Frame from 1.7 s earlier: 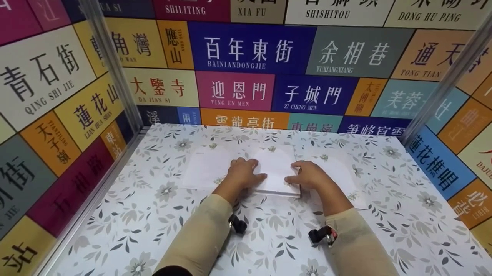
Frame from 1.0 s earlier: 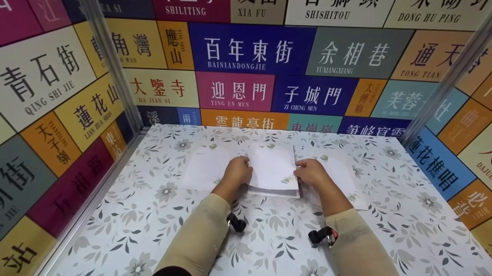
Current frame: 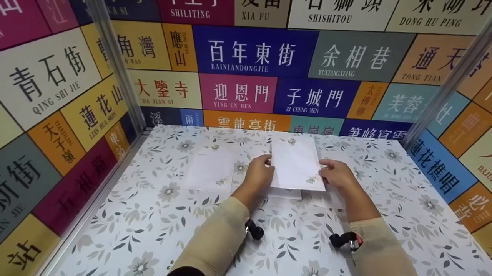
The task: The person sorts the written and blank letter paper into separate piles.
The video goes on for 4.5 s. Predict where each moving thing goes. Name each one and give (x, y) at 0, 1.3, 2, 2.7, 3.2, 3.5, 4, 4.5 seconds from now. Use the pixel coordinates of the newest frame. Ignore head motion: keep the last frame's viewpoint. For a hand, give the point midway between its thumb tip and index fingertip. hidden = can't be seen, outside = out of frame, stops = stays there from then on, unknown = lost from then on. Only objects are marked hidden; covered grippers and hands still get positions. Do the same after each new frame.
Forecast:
blank floral letter paper: (296, 163) (336, 177) stops
left hand: (276, 157) (316, 174) (316, 174) (292, 160) (268, 154) (259, 151) (267, 161) (275, 176)
right hand: (324, 163) (366, 177) (365, 179) (334, 164) (309, 159) (299, 154) (291, 166) (289, 177)

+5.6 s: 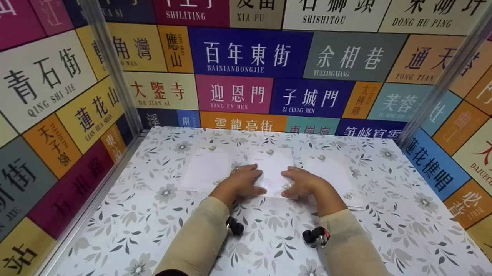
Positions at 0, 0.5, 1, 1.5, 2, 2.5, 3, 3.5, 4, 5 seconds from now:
written floral letter paper: (271, 172) (271, 172) (271, 170) (272, 169) (269, 162) (245, 161) (215, 162) (211, 167) (210, 170) (207, 171)
left hand: (269, 177) (269, 177) (268, 177) (265, 166) (252, 156) (226, 153) (197, 155) (193, 160) (193, 160) (233, 156)
right hand: (287, 179) (286, 178) (288, 178) (293, 166) (295, 161) (270, 158) (241, 161) (235, 164) (236, 165) (282, 160)

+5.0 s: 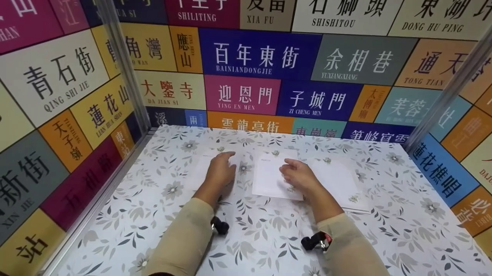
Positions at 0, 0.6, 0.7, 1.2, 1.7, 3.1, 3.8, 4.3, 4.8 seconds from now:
written floral letter paper: (273, 175) (273, 175) (273, 175) (273, 175) (273, 175) (277, 171) (278, 171) (273, 161) (253, 158)
left hand: (240, 156) (265, 159) (266, 160) (273, 173) (274, 179) (272, 176) (261, 167) (254, 161) (235, 156)
right hand: (287, 161) (309, 162) (310, 162) (297, 173) (295, 183) (299, 179) (304, 174) (298, 164) (277, 159)

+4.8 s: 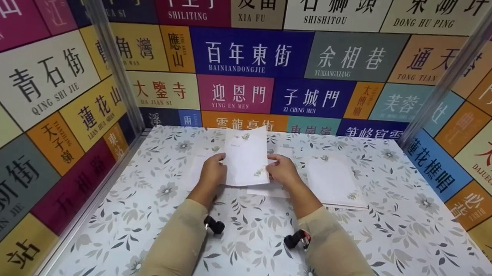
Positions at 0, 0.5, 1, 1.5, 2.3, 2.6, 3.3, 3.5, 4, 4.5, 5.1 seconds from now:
written floral letter paper: (246, 158) (221, 157) (214, 164) (212, 169) (205, 169) stops
left hand: (229, 156) (203, 157) (195, 160) (197, 159) (230, 154) (245, 155) (268, 173) (268, 177) stops
right hand: (272, 158) (248, 160) (237, 168) (236, 168) (270, 158) (287, 158) (290, 173) (291, 179) stops

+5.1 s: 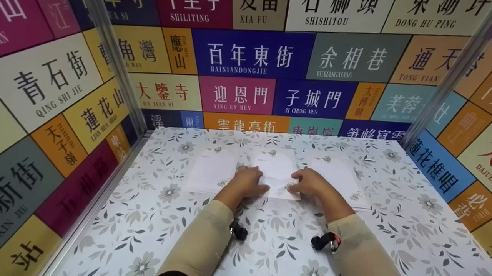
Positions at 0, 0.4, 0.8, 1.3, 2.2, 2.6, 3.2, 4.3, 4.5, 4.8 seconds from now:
written floral letter paper: (274, 171) (275, 171) (273, 165) (256, 162) (219, 165) (216, 168) (215, 170) stops
left hand: (269, 177) (258, 165) (254, 162) (236, 160) (201, 162) (199, 163) (200, 161) (254, 159) (263, 160) (270, 166)
right hand: (294, 178) (302, 169) (299, 164) (283, 164) (245, 166) (242, 168) (242, 167) (285, 161) (295, 162) (297, 167)

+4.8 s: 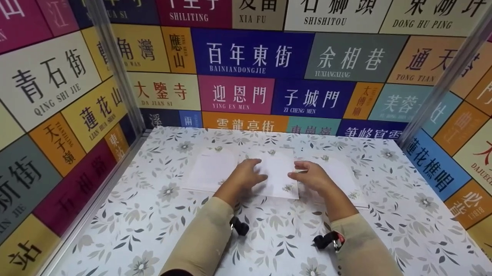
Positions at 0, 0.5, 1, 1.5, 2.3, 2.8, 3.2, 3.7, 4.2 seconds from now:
blank floral letter paper: (274, 173) (274, 173) (275, 170) (275, 170) (275, 171) (276, 170) (291, 163) (324, 166) (336, 170)
left hand: (269, 165) (269, 181) (268, 178) (268, 177) (255, 168) (257, 166) (270, 162) (302, 167) (315, 171)
right hand: (296, 166) (295, 182) (295, 181) (295, 181) (301, 172) (303, 169) (319, 165) (353, 168) (367, 173)

